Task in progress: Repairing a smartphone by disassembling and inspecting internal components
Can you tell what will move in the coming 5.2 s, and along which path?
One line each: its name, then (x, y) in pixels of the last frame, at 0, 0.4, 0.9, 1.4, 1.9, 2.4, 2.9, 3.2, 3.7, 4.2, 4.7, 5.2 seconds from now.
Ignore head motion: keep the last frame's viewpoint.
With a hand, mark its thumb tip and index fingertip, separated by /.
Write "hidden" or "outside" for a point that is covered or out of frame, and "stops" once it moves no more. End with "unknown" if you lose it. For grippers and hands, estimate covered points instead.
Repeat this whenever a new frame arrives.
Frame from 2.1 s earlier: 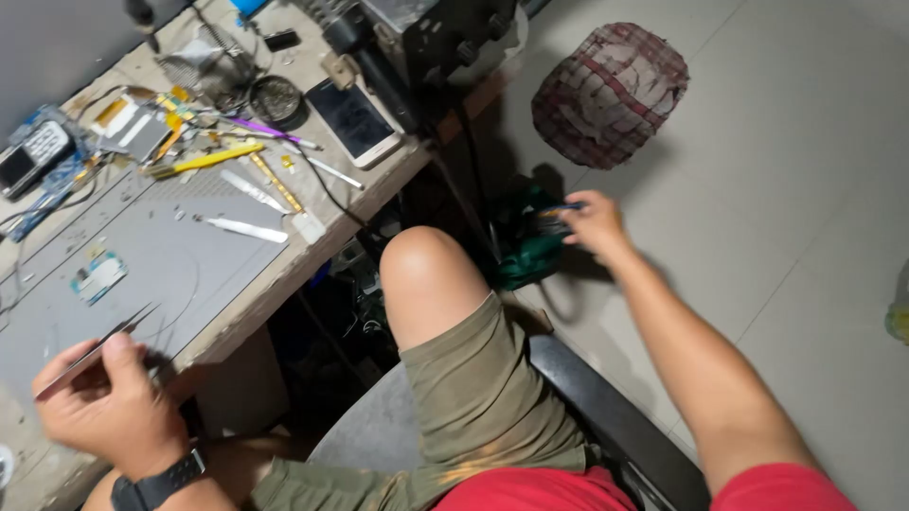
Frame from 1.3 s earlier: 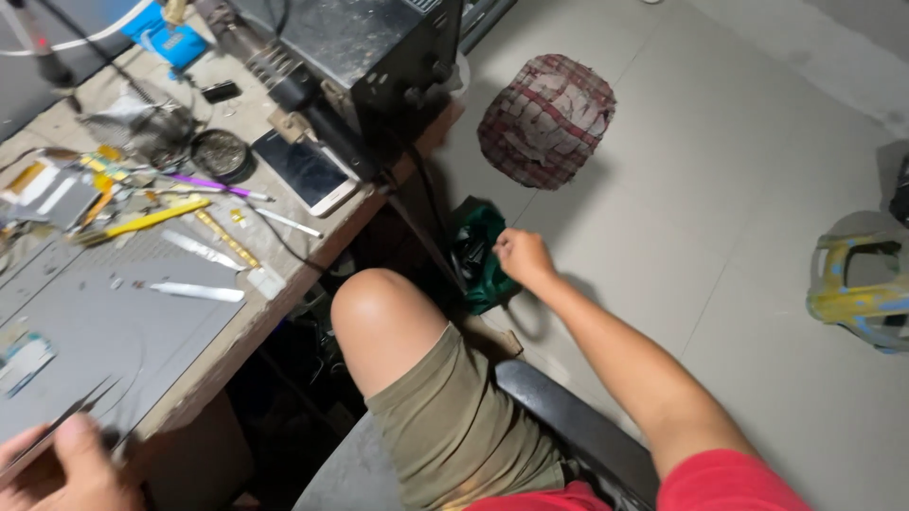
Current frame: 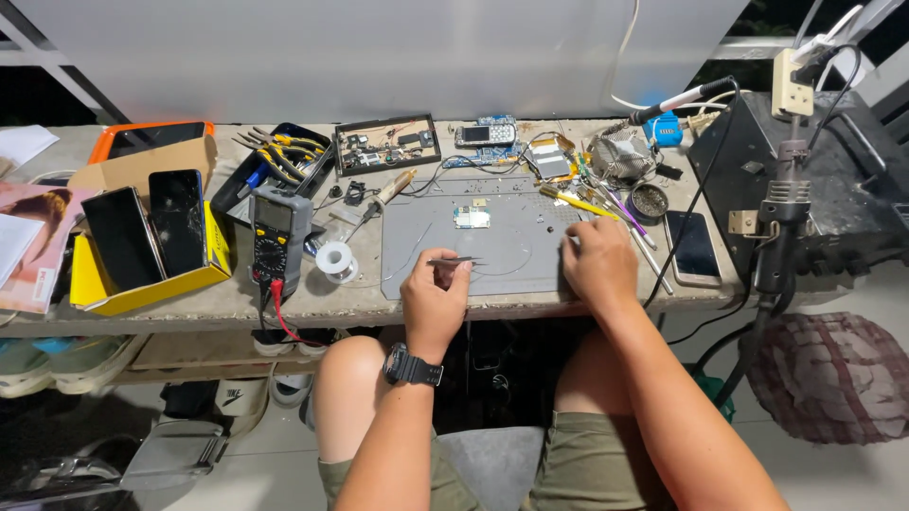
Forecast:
thin metal tweezers: (454, 261) (459, 259) (454, 260) (432, 263) (424, 261) (444, 247) (437, 254) stops
small blue circuit board with silver shields: (472, 217) (472, 217) (472, 217) (472, 217) (474, 215) (507, 232) (503, 255) (506, 257) (509, 259) (505, 259) (503, 260) (512, 256)
left hand: (466, 263)/(455, 258) (469, 262)/(458, 258) (465, 262)/(458, 258) (436, 267)/(426, 265) (429, 263)/(420, 261) (438, 262)/(433, 249) (497, 257)/(492, 228) (491, 251)/(498, 236) (494, 257)/(505, 246) (495, 263)/(494, 237) stops
right hand: (567, 240)/(571, 234) (549, 222)/(553, 219) (568, 205)/(566, 195) (522, 239)/(519, 233) (490, 222)/(494, 206) (524, 243)/(523, 234) (527, 267)/(523, 261) (528, 270)/(522, 265) (530, 270)/(524, 263) (520, 282)/(517, 268) (518, 283)/(516, 270) (531, 266)/(527, 252)

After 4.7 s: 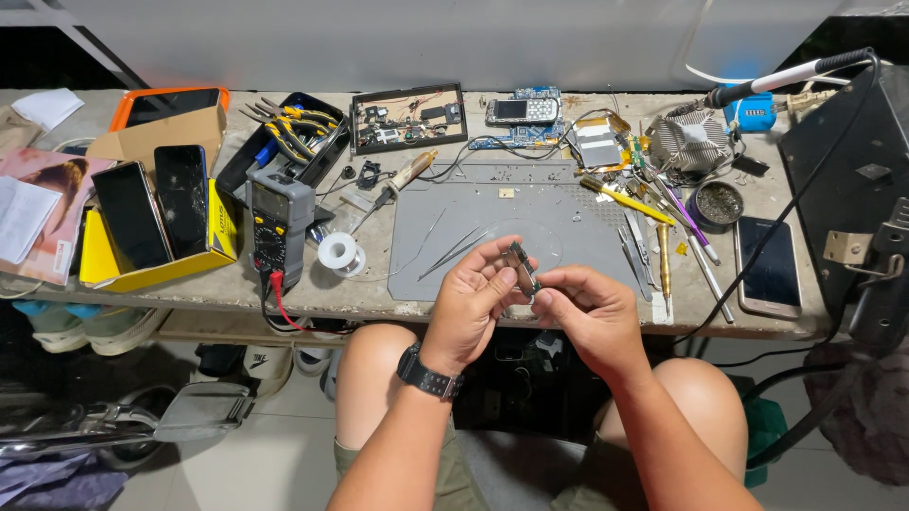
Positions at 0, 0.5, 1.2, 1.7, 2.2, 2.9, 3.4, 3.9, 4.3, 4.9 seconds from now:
small blue circuit board with silver shields: (523, 270) (534, 265) (526, 260) (532, 269) (533, 269) (534, 270) (539, 275) (549, 264) stops
left hand: (514, 271)/(516, 239) (510, 265)/(511, 233) (502, 267)/(503, 234) (513, 271)/(513, 257) (502, 266)/(511, 277) (505, 271)/(514, 283) (522, 286)/(525, 305) (534, 287)/(541, 301) (530, 287)/(535, 296) (535, 284)/(538, 283)
right hand: (540, 293)/(540, 277) (559, 273)/(556, 256) (547, 287)/(553, 251) (556, 277)/(550, 263) (561, 267)/(552, 262) (565, 263)/(555, 257) (575, 258)/(562, 252) (568, 268)/(571, 238) (568, 271)/(568, 238) (563, 272)/(563, 248)

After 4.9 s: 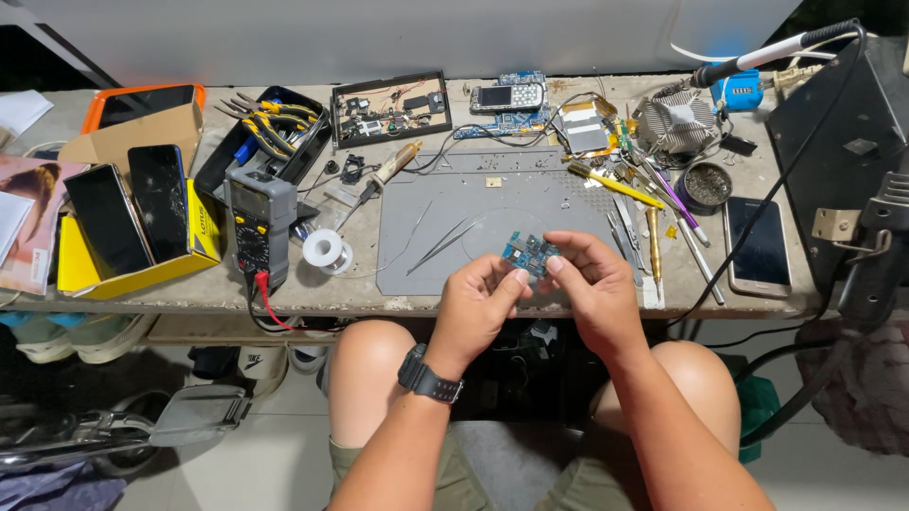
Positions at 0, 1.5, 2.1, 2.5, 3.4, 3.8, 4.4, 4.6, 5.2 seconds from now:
left hand: (523, 274)/(526, 273) (510, 273)/(498, 236) (510, 273)/(498, 238) (511, 274)/(501, 240) (510, 274)/(499, 240) (510, 275)/(499, 242) (507, 273)/(498, 241) (507, 272)/(500, 239) (493, 253)/(497, 238)
right hand: (551, 260)/(551, 235) (537, 274)/(542, 228) (541, 274)/(542, 230) (542, 271)/(543, 229) (539, 270)/(538, 230) (539, 270)/(537, 231) (543, 268)/(546, 222) stops

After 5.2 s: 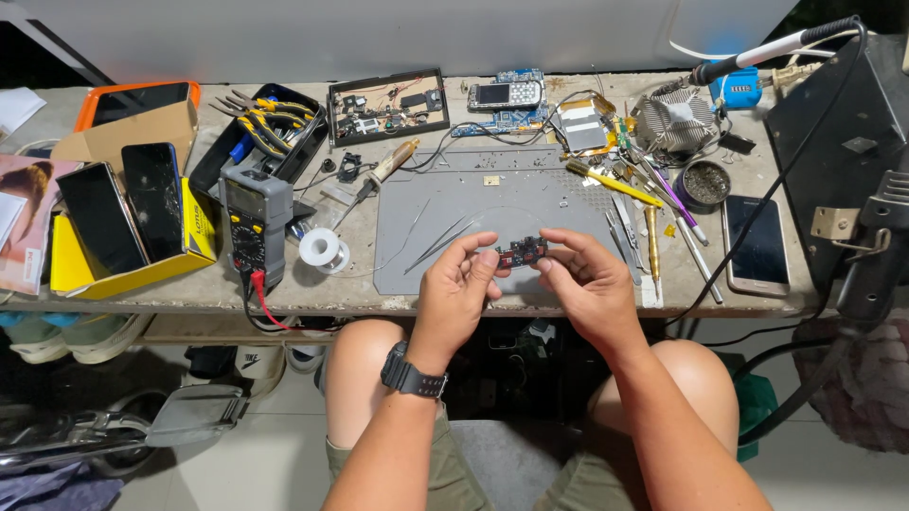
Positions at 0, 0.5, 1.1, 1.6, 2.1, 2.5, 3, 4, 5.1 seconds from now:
small blue circuit board with silver shields: (520, 253) (518, 256) (514, 253) (518, 255) (517, 254) (516, 258) (518, 261) (527, 280) (577, 373)
left hand: (492, 252)/(496, 237) (493, 259)/(487, 238) (494, 262)/(489, 231) (504, 264)/(487, 232) (505, 268)/(485, 234) (503, 269)/(494, 244) (503, 268)/(499, 248) (509, 288)/(498, 295) (488, 471)/(477, 436)
right hand: (541, 263)/(542, 231) (538, 263)/(535, 241) (536, 272)/(541, 227) (544, 266)/(538, 232) (540, 266)/(534, 231) (542, 277)/(537, 239) (539, 267)/(533, 239) (549, 288)/(543, 274) (588, 355)/(585, 346)

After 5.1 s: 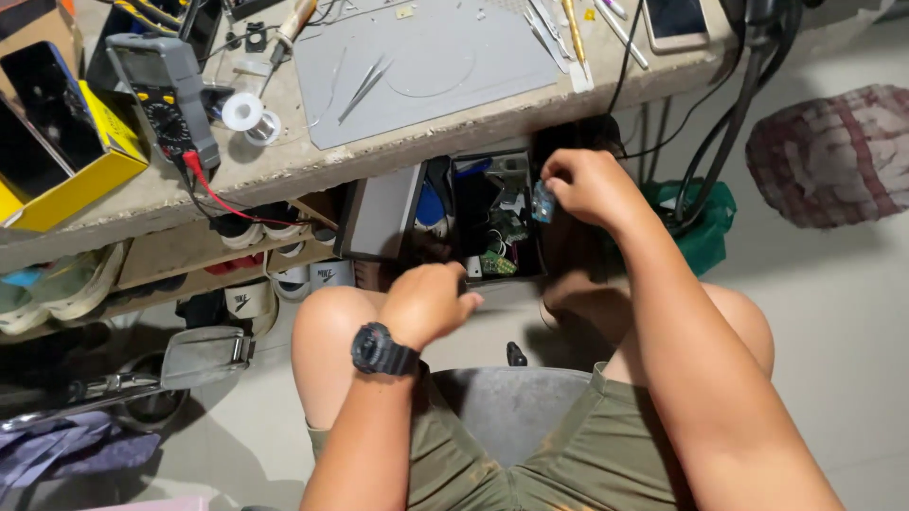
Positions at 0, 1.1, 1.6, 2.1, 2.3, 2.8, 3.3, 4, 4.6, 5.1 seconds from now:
small blue circuit board with silver shields: (543, 203) (527, 261) hidden hidden hidden hidden hidden hidden hidden hidden
white smartphone without back cover: (511, 170) (511, 170) (511, 170) (512, 204) (510, 219) (511, 216) (511, 213) (521, 228) (538, 231) (511, 232)
left hand: (475, 300)/(461, 280) (528, 393)/(509, 374) (516, 385)/(496, 368) (523, 364)/(502, 347) (521, 355)/(501, 339) (525, 352)/(506, 333) (524, 343)/(504, 326) (506, 327)/(489, 305) (486, 291)/(477, 263) (471, 238)/(472, 222)
right hand: (548, 182)/(544, 177) (533, 259)/(533, 256) (528, 246)/(528, 244) (506, 233)/(500, 226) (511, 234)/(510, 225) (520, 233)/(517, 224) (509, 224)/(515, 211) (529, 249)/(536, 253) (552, 254)/(558, 240) (575, 234)/(589, 201)

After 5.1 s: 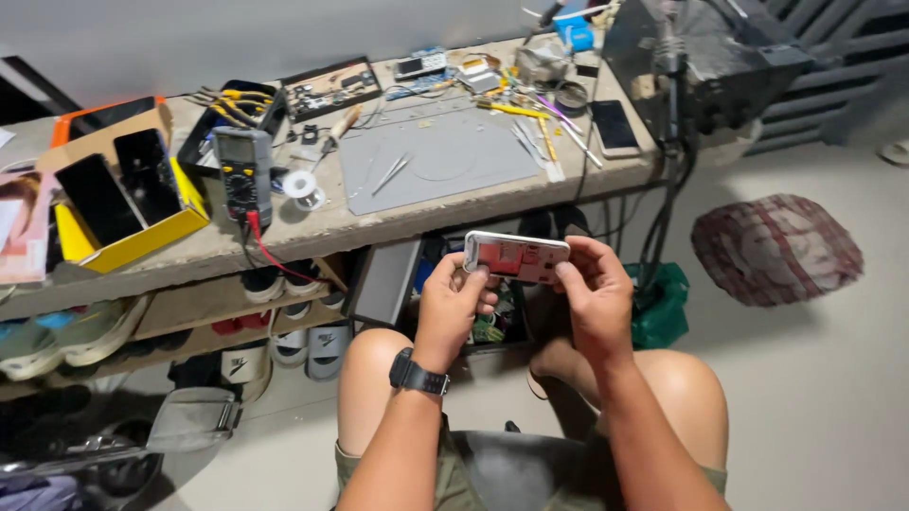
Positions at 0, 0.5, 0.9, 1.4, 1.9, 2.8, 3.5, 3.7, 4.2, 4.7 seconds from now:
white smartphone without back cover: (516, 258) (470, 207) (454, 184) (473, 193) (472, 169) (453, 170) (461, 169) (447, 174) (403, 195) (367, 209)
left hand: (482, 269)/(481, 259) (440, 239)/(447, 224) (426, 209)/(417, 187) (453, 202)/(444, 184) (467, 150)/(458, 133) (434, 185)/(455, 128) (431, 191)/(436, 140) (424, 190)/(429, 147) (376, 213)/(372, 167) (340, 215)/(329, 192)
right hand: (561, 265)/(571, 240) (496, 212)/(502, 168) (477, 185)/(473, 154) (495, 190)/(490, 165) (490, 180)/(488, 158) (470, 189)/(461, 167) (477, 183)/(474, 162) (465, 186)/(461, 169) (412, 206)/(407, 189) (381, 210)/(373, 198)

